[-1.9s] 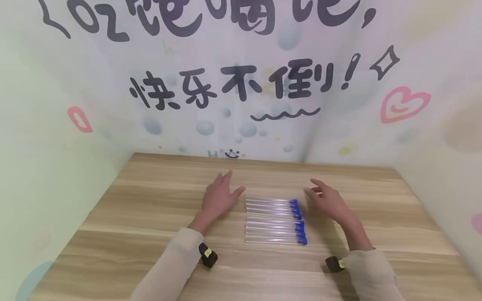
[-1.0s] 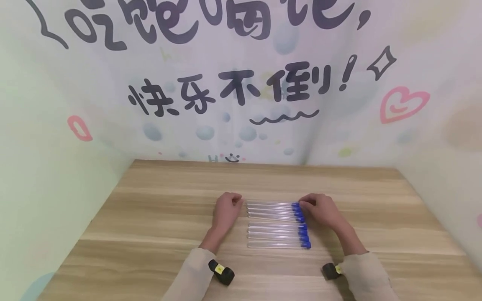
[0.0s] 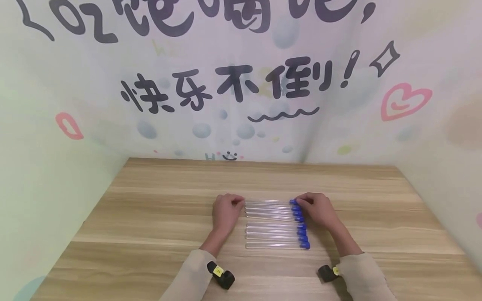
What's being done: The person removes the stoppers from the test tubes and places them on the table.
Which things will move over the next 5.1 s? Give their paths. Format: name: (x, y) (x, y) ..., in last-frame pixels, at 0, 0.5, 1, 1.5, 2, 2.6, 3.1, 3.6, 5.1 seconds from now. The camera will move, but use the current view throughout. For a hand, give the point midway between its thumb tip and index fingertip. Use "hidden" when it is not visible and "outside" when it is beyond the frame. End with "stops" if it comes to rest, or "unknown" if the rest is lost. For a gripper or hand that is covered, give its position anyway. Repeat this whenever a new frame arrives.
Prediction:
clear test tube: (268, 201) (269, 193) stops
blue stopper: (294, 201) (294, 191) (294, 190) (293, 193) (293, 194) (292, 192) (293, 193) stops
left hand: (243, 200) (245, 193) (248, 190) stops
right hand: (296, 200) (296, 190) (294, 189) (292, 193) (291, 194) (292, 193) (294, 193) (295, 192) (296, 190)

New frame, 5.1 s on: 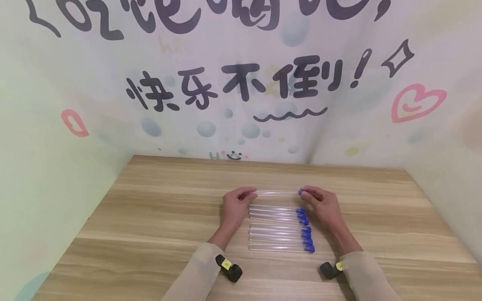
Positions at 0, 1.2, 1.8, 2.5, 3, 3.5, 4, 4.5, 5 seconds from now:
right hand: (301, 191) (302, 190) (303, 192) (302, 193) (302, 193) (303, 192) (304, 189) (311, 187) (311, 194)

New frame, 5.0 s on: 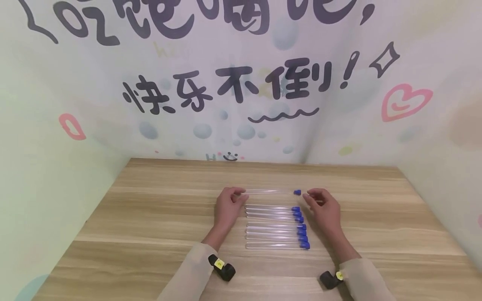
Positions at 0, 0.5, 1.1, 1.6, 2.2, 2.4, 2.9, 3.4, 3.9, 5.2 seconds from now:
blue stopper: (296, 209) (296, 209) (296, 207) (296, 206) (296, 206) (296, 205) (297, 201) stops
left hand: (246, 193) (246, 200) (246, 203) (247, 204) (247, 204) (247, 202) (248, 200) (248, 197) stops
right hand: (305, 193) (300, 203) (299, 206) (297, 207) (297, 207) (298, 205) (299, 200) (297, 197) stops

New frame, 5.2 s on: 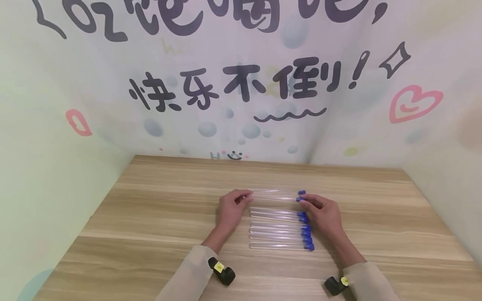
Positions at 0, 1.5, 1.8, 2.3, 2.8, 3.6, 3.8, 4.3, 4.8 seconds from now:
left hand: (252, 195) (248, 195) (248, 196) (249, 196) (250, 197) (249, 197) (249, 196) (251, 198) (256, 204)
right hand: (299, 199) (306, 196) (307, 196) (303, 197) (303, 198) (306, 193) (310, 190) (313, 197) (306, 207)

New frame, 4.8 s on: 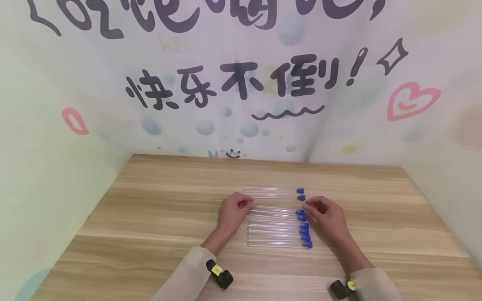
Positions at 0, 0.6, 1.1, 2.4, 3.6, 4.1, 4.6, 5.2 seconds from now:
blue stopper: (300, 212) (299, 211) (298, 209) (303, 202) (306, 200) (307, 201) (307, 201) (304, 207)

